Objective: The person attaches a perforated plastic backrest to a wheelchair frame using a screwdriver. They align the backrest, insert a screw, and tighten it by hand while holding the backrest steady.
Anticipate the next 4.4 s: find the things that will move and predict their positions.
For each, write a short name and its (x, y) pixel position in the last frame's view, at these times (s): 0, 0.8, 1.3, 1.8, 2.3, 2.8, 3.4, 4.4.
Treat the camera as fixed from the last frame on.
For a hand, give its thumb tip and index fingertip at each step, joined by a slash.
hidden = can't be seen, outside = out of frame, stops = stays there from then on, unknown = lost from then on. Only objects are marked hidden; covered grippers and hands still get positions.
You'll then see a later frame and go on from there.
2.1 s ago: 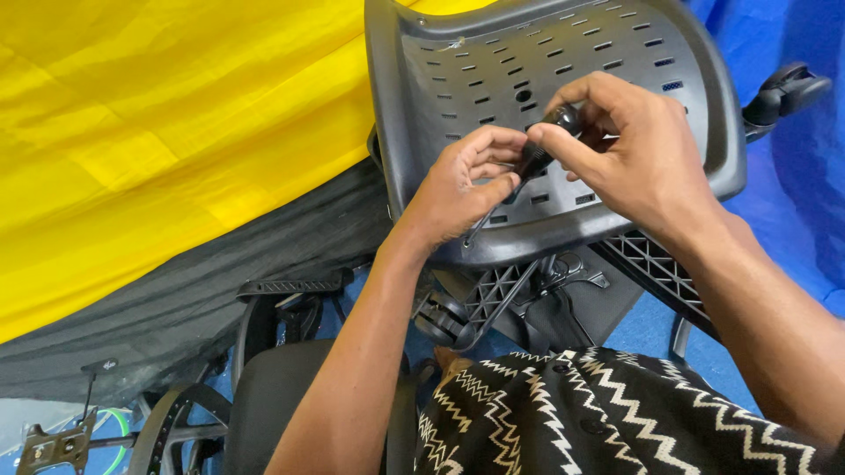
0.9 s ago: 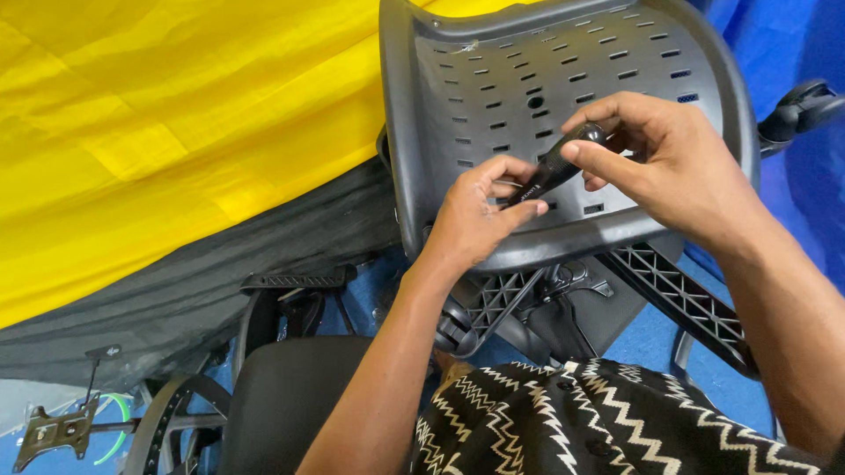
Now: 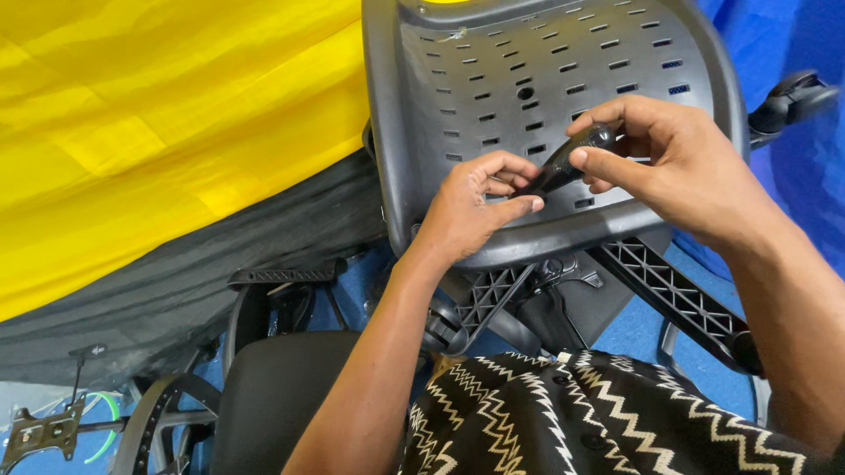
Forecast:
left hand: (540, 205)/(535, 176) (537, 199)/(534, 165) (539, 206)/(542, 180) (537, 213)/(536, 185) (529, 219)/(528, 186) (534, 223)/(525, 188) (532, 221)/(523, 189) (529, 215)/(526, 185)
right hand: (577, 161)/(572, 137) (587, 164)/(571, 130) (576, 155)/(570, 145) (577, 153)/(573, 140) (577, 150)/(577, 135) (583, 155)/(589, 148) (578, 158)/(576, 148) (586, 168)/(573, 131)

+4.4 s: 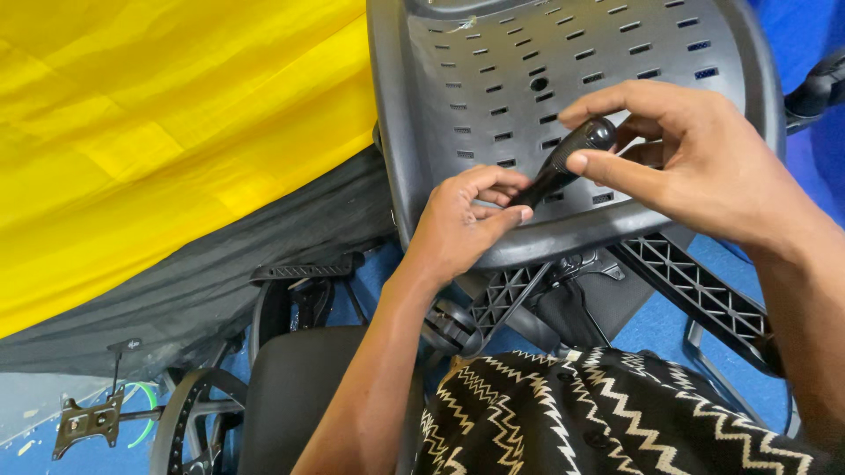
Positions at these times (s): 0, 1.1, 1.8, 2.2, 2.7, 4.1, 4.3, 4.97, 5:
black-handled screwdriver: (560, 165) (548, 169) (539, 169) (541, 170) (557, 173) (581, 170) stops
left hand: (529, 215)/(527, 183) (521, 220)/(526, 190) (525, 223)/(517, 186) (533, 225)/(523, 187) (547, 228)/(541, 190) (553, 221)/(556, 194) (561, 219)/(556, 174) (554, 209)/(551, 183) (554, 209)/(553, 183)
right hand: (584, 168)/(571, 128) (575, 169)/(545, 129) (559, 162)/(560, 137) (563, 154)/(567, 130) (585, 162)/(580, 136) (609, 175)/(579, 137) (598, 169)/(581, 145) (618, 169)/(591, 130) (615, 172)/(591, 133)

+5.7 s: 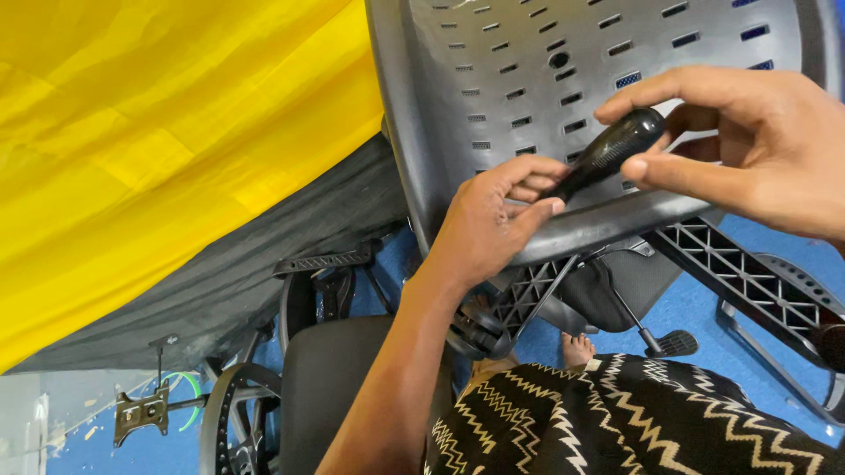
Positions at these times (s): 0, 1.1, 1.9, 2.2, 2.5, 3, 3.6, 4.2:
black-handled screwdriver: (605, 156) (556, 190) (552, 211) (541, 196) (548, 200) (551, 201) (523, 203) (528, 204)
left hand: (558, 208)/(561, 172) (528, 232)/(532, 203) (529, 250)/(525, 213) (509, 235)/(517, 205) (526, 243)/(525, 214) (527, 243)/(526, 215) (504, 246)/(502, 216) (509, 240)/(512, 210)
right hand: (639, 173)/(614, 126) (585, 200)/(558, 158) (575, 198)/(591, 182) (561, 206)/(550, 155) (554, 226)/(532, 159) (553, 213)/(541, 170) (546, 216)/(554, 174) (539, 222)/(516, 173)

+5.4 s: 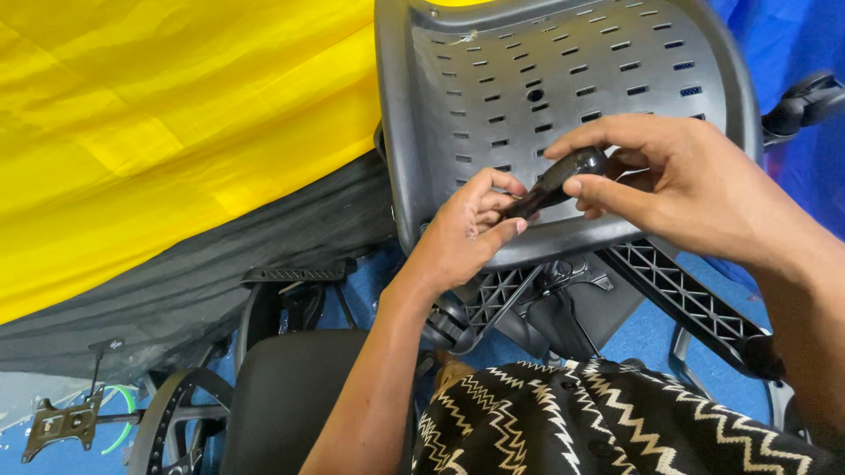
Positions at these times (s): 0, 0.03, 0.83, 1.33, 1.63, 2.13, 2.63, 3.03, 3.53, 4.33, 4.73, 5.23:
black-handled screwdriver: (551, 186) (553, 185) (558, 184) (558, 193) (557, 182) (560, 190) (552, 172) (551, 200) (558, 197) (571, 189) (561, 181) (575, 194)
left hand: (528, 224)/(528, 194) (530, 222)/(530, 194) (522, 220)/(519, 197) (537, 237)/(513, 199) (524, 218)/(530, 192) (540, 227)/(537, 194) (527, 216)/(525, 193) (547, 229)/(532, 194) (546, 228)/(536, 192) (540, 222)/(529, 200) (542, 216)/(532, 188) (550, 228)/(541, 196)
right hand: (565, 184)/(552, 151) (565, 181)/(557, 155) (563, 194)/(547, 140) (550, 188)/(608, 179) (569, 192)/(556, 141) (579, 190)/(564, 149) (580, 185)/(567, 129) (579, 186)/(600, 176) (590, 188)/(608, 175) (582, 192)/(568, 146) (566, 197)/(561, 141) (570, 201)/(560, 135)

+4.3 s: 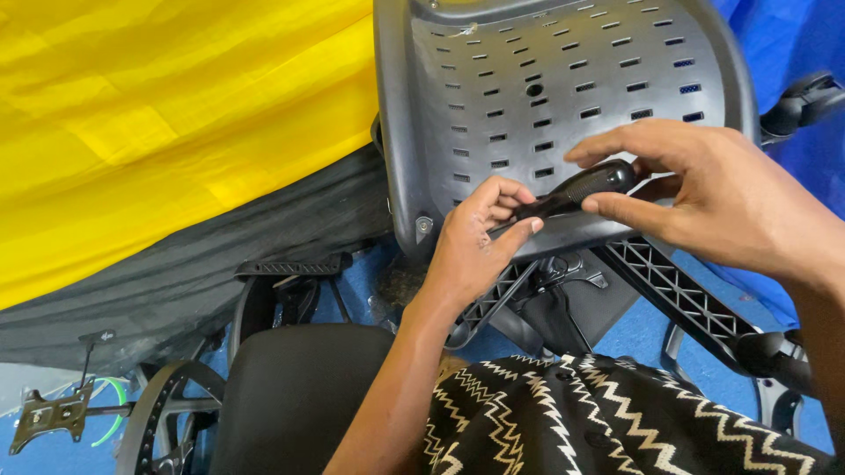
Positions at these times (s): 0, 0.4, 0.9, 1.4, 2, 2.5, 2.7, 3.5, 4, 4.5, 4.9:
black-handled screwdriver: (572, 194) (561, 186) (575, 200) (580, 195) (571, 204) (570, 206) (567, 217) (560, 216) (554, 212) (558, 212) (566, 201)
left hand: (538, 226)/(528, 204) (541, 220)/(531, 191) (549, 232)/(540, 200) (545, 228)/(537, 204) (552, 233)/(544, 209) (554, 236)/(545, 208) (555, 245)/(544, 208) (549, 249)/(538, 212) (546, 242)/(539, 209) (554, 241)/(538, 205) (555, 231)/(545, 198)
right hand: (583, 198)/(570, 151) (567, 203)/(562, 146) (571, 207)/(563, 140) (582, 206)/(569, 154) (603, 200)/(638, 208) (600, 204)/(629, 209) (604, 209)/(618, 208) (588, 210)/(612, 203) (588, 213)/(602, 193) (595, 208)/(611, 194) (590, 211)/(587, 166)

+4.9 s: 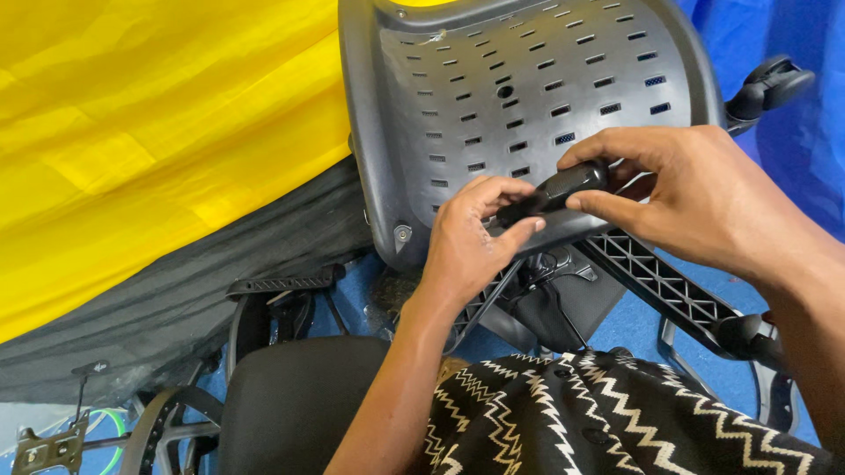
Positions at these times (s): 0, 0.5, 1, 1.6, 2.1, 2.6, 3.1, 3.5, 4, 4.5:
black-handled screwdriver: (551, 194) (550, 192) (547, 191) (544, 185) (530, 180) (531, 177) (540, 184) (533, 182) (527, 191) (529, 189)
left hand: (542, 225)/(530, 192) (543, 224)/(530, 181) (537, 221)/(520, 193) (525, 216)/(520, 186) (519, 212)/(503, 187) (519, 213)/(512, 179) (526, 223)/(516, 190) (519, 217)/(513, 188) (523, 217)/(509, 181) (527, 216)/(512, 185)
right hand: (574, 202)/(568, 159) (581, 194)/(574, 153) (577, 198)/(569, 157) (561, 195)/(553, 160) (537, 189)/(535, 138) (542, 192)/(530, 135) (537, 197)/(526, 139) (532, 191)/(542, 162) (552, 181)/(572, 168) (554, 183)/(587, 166)

